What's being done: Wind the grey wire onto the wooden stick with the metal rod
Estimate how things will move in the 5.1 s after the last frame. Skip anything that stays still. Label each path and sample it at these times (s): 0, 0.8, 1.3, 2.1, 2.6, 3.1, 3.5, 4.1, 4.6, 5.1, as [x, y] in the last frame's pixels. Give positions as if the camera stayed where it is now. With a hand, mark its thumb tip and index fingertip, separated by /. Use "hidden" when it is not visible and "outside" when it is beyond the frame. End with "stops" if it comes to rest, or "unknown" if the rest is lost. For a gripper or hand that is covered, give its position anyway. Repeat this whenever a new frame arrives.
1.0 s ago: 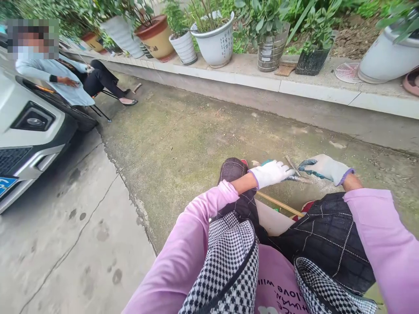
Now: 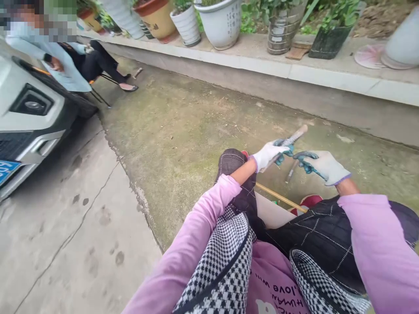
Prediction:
wooden stick wound with grey wire: [287, 144] [287, 149] [282, 150] [281, 141] [291, 153] [297, 149] [290, 149] [290, 153] stops
thin metal rod: [292, 170] [299, 171] [299, 175] [293, 180] [293, 181] [291, 179] [283, 177] stops
left hand: [296, 151]/[292, 148] [292, 154]/[289, 154] [290, 132]/[291, 149] [285, 120]/[289, 130] [288, 136]/[288, 138] [296, 132]/[286, 149] [293, 143]/[282, 149] [295, 146]/[288, 151] [295, 150]/[288, 151] [293, 151]/[289, 152]
right hand: [296, 159]/[293, 161] [294, 163]/[293, 165] [296, 161]/[290, 156] [269, 159]/[278, 159] [285, 156]/[284, 160] [286, 155]/[292, 156] [284, 160]/[292, 161] [281, 154]/[292, 164] [288, 154]/[291, 165] [288, 154]/[293, 166]

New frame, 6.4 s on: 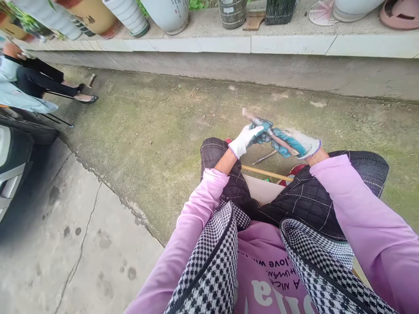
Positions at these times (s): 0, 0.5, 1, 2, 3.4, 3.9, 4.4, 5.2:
right hand: [264, 130]/[272, 140] [259, 131]/[271, 140] [258, 134]/[270, 140] [262, 130]/[270, 140] [261, 132]/[269, 143] [260, 136]/[271, 143] [257, 139]/[271, 143] [257, 139]/[270, 142]

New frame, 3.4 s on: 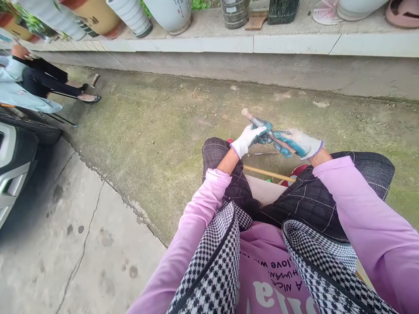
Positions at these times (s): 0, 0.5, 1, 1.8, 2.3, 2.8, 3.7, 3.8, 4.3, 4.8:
left hand: [277, 123]/[269, 126] [273, 125]/[268, 128] [275, 125]/[267, 128] [277, 125]/[268, 129] [274, 134]/[268, 131] [278, 127]/[268, 130] [270, 126]/[266, 129] [274, 127]/[267, 129] [271, 127]/[268, 129] [277, 119]/[267, 130]
right hand: [264, 133]/[272, 143] [262, 136]/[273, 144] [259, 139]/[273, 143] [259, 140]/[272, 143] [258, 142]/[274, 144] [257, 141]/[273, 143] [261, 134]/[273, 140] [263, 130]/[272, 140] [263, 133]/[273, 141] [270, 137]/[272, 140]

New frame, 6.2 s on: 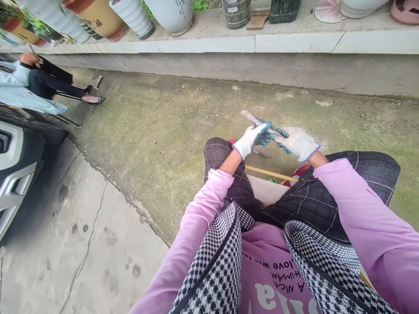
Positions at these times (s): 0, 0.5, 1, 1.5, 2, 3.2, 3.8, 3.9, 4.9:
wooden stick wound with grey wire: [266, 129] [267, 129] [268, 129] [269, 131] [270, 132] [272, 131] [273, 131] [273, 132] [268, 121]
left hand: [276, 116]/[269, 128] [278, 119]/[271, 129] [279, 120]/[270, 129] [280, 123]/[269, 131] [279, 121]/[271, 131] [278, 123]/[271, 129] [275, 127]/[270, 129] [275, 128]/[270, 129] [280, 117]/[270, 124]

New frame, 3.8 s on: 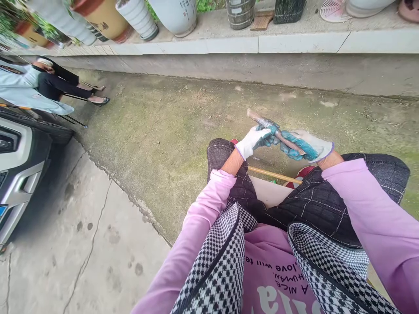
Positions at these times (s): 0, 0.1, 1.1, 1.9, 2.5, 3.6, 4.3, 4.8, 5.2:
wooden stick wound with grey wire: [276, 132] [276, 132] [272, 121] [274, 119] [276, 120] [282, 112] [271, 115] [274, 118] [275, 123]
thin metal rod: [261, 159] [261, 160] [260, 160] [262, 157] [264, 157] [263, 159] [264, 150] [262, 155] [263, 160]
left hand: [279, 128]/[273, 129] [278, 128]/[274, 129] [284, 117]/[274, 124] [287, 119]/[275, 123] [285, 123]/[277, 127] [282, 103]/[279, 116] [278, 105]/[274, 118] [281, 115]/[275, 121] [286, 115]/[276, 121]
right hand: [270, 133]/[279, 144] [271, 132]/[280, 143] [270, 134]/[278, 137] [276, 135]/[284, 136] [275, 133]/[285, 138] [281, 116]/[287, 130] [277, 131]/[283, 132] [274, 131]/[283, 136] [275, 128]/[281, 139]

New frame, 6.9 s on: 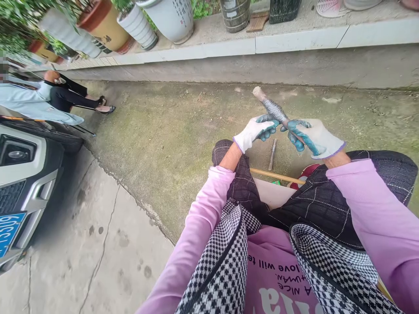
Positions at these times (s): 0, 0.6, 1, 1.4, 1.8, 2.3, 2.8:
thin metal rod: [272, 155] [269, 156] [266, 157] [263, 157] stops
left hand: [285, 119]/[275, 123] [285, 109]/[273, 122] [282, 105]/[273, 121] [278, 108]/[269, 121] [280, 106]/[273, 120] [283, 108]/[274, 121] [279, 110]/[272, 119]

